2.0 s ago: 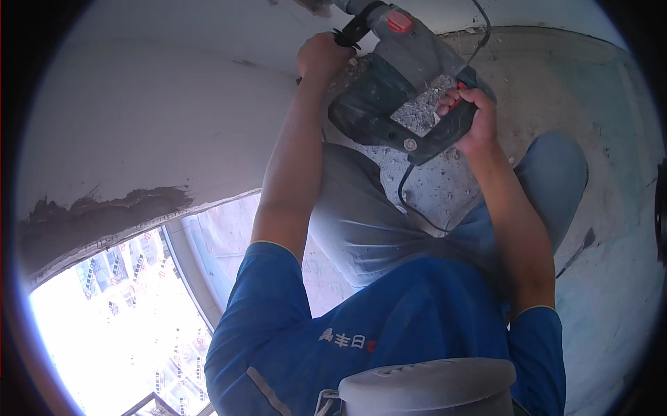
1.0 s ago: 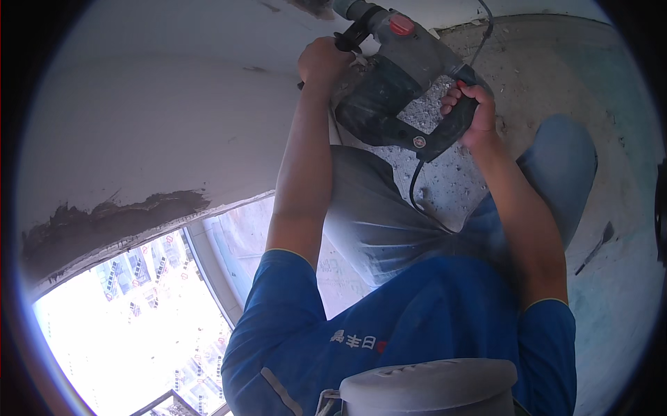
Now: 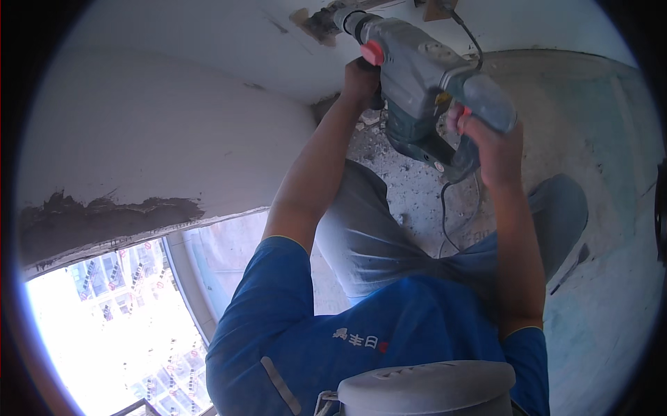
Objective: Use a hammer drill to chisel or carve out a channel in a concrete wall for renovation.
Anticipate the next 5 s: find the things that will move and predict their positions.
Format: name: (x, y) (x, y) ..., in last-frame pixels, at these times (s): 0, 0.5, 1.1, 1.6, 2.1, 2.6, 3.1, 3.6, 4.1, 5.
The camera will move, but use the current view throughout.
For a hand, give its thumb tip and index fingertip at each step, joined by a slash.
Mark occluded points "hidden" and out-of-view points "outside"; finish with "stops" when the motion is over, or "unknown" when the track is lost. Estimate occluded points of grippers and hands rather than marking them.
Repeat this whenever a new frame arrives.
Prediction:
grey corded hammer drill: (419, 87) (383, 85) (411, 101) (411, 105) (411, 109) (427, 93) (438, 75) (440, 70) (436, 69) (367, 126)
left hand: (385, 62)/(385, 61) (375, 46)/(389, 50) (390, 78)/(394, 68) (383, 75)/(386, 64) (377, 75)/(373, 66) (392, 68)/(388, 60) (395, 55)/(392, 50) (401, 52)/(393, 48) (400, 54)/(396, 49) (368, 88)/(374, 83)
right hand: (465, 117)/(459, 105) (397, 149)/(401, 104) (427, 166)/(438, 141) (426, 169)/(432, 152) (429, 169)/(428, 152) (463, 141)/(458, 127) (493, 96)/(491, 86) (497, 85)/(490, 78) (496, 77)/(489, 70) (353, 210)/(361, 180)

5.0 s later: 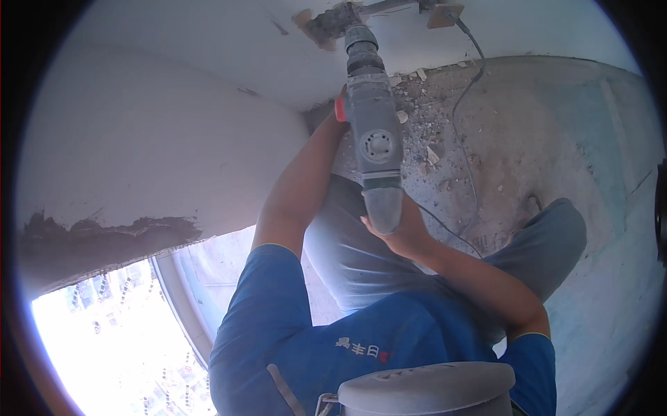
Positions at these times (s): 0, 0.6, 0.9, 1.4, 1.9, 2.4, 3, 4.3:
grey corded hammer drill: (375, 135) (337, 116) (323, 118) (320, 119) (283, 106) (267, 95) (269, 87) (425, 109)
left hand: (373, 96)/(379, 91) (356, 70)/(358, 62) (376, 68)/(376, 61) (373, 72)/(367, 68) (345, 57)/(344, 67) (337, 37)/(332, 47) (341, 46)/(337, 55) (400, 77)/(401, 78)
right hand: (364, 221)/(373, 190) (292, 197)/(305, 162) (274, 203)/(280, 164) (273, 203)/(279, 166) (225, 181)/(236, 142) (202, 170)/(218, 158) (198, 173)/(212, 157) (431, 167)/(425, 139)

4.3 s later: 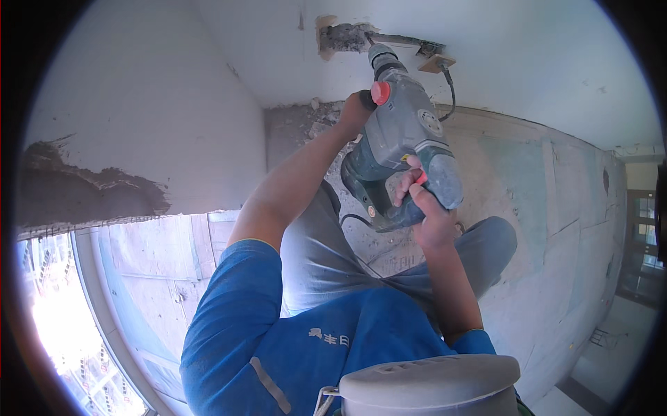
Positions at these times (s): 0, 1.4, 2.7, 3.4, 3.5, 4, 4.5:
grey corded hammer drill: (401, 135) (445, 63) (420, 124) (394, 129) (388, 139) (403, 144) (362, 139)
left hand: (378, 100)/(375, 101) (432, 62)/(436, 59) (416, 116)/(419, 101) (389, 111)/(394, 100) (387, 117)/(393, 107) (390, 114)/(395, 109) (374, 109)/(383, 114)
right hand: (414, 186)/(413, 161) (486, 71)/(470, 59) (431, 189)/(433, 174) (389, 191)/(400, 174) (375, 206)/(388, 185) (396, 207)/(407, 190) (335, 207)/(358, 176)

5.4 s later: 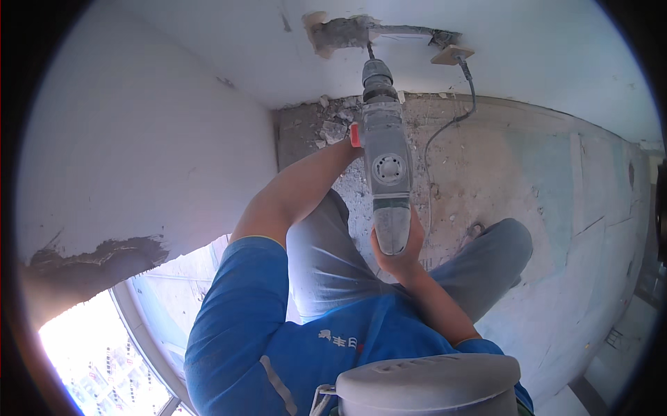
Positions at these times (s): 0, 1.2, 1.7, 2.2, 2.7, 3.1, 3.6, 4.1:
grey corded hammer drill: (386, 158) (368, 164) (387, 159) (378, 162) (374, 155) (390, 151) (402, 129) (399, 117)
left hand: (375, 115)/(390, 124) (364, 120)/(367, 112) (369, 121)/(365, 110) (359, 118)/(354, 114) (356, 113)/(349, 109) (367, 112)/(363, 108) (384, 103)/(390, 94) (397, 102)/(404, 101)
right hand: (373, 229)/(388, 206) (358, 227)/(365, 220) (374, 219)/(378, 214) (382, 219)/(388, 204) (392, 209)/(397, 195) (400, 212)/(406, 193) (407, 201)/(417, 185) (409, 201)/(427, 172)

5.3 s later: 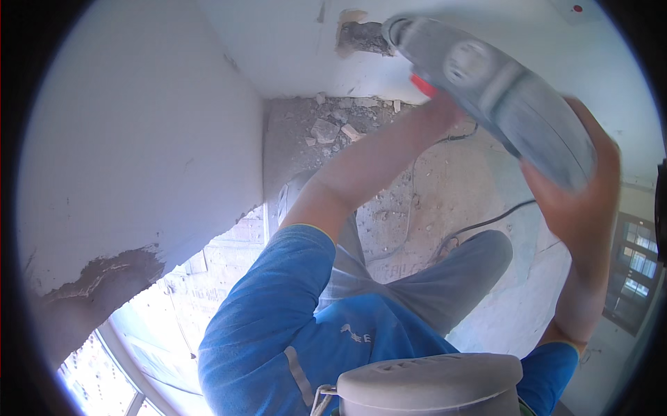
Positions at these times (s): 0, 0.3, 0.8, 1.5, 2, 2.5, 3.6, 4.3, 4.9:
grey corded hammer drill: (479, 81) (494, 74) (471, 66) (488, 80) (444, 157) (410, 140) (385, 150) (444, 140) (449, 145)
left hand: (478, 64)/(496, 68) (493, 59)/(513, 62) (488, 49)/(510, 53) (467, 64)/(478, 58) (431, 135)/(436, 119) (425, 120)/(432, 116) (400, 104)/(411, 113) (440, 112)/(454, 114) (419, 86)/(449, 94)
right hand: (542, 171)/(561, 107) (543, 142)/(558, 77) (537, 134)/(545, 68) (528, 135)/(539, 98) (454, 233)/(471, 216) (400, 222)/(432, 194) (362, 229)/(389, 200) (436, 241)/(473, 200) (445, 232)/(457, 206)

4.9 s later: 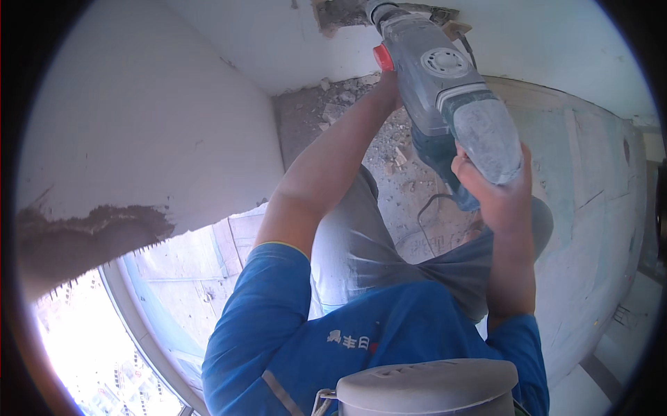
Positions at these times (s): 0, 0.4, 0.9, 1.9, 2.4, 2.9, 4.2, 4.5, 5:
grey corded hammer drill: (440, 81) (407, 99) (413, 129) (359, 111) (366, 106) (421, 96) (355, 119) (357, 111) (424, 122)
right hand: (454, 160)/(458, 129) (405, 175)/(418, 148) (411, 206)/(431, 163) (337, 188)/(359, 154) (351, 185)/(371, 153) (437, 167)/(447, 144) (328, 202)/(348, 168) (329, 193)/(349, 154) (428, 196)/(435, 179)

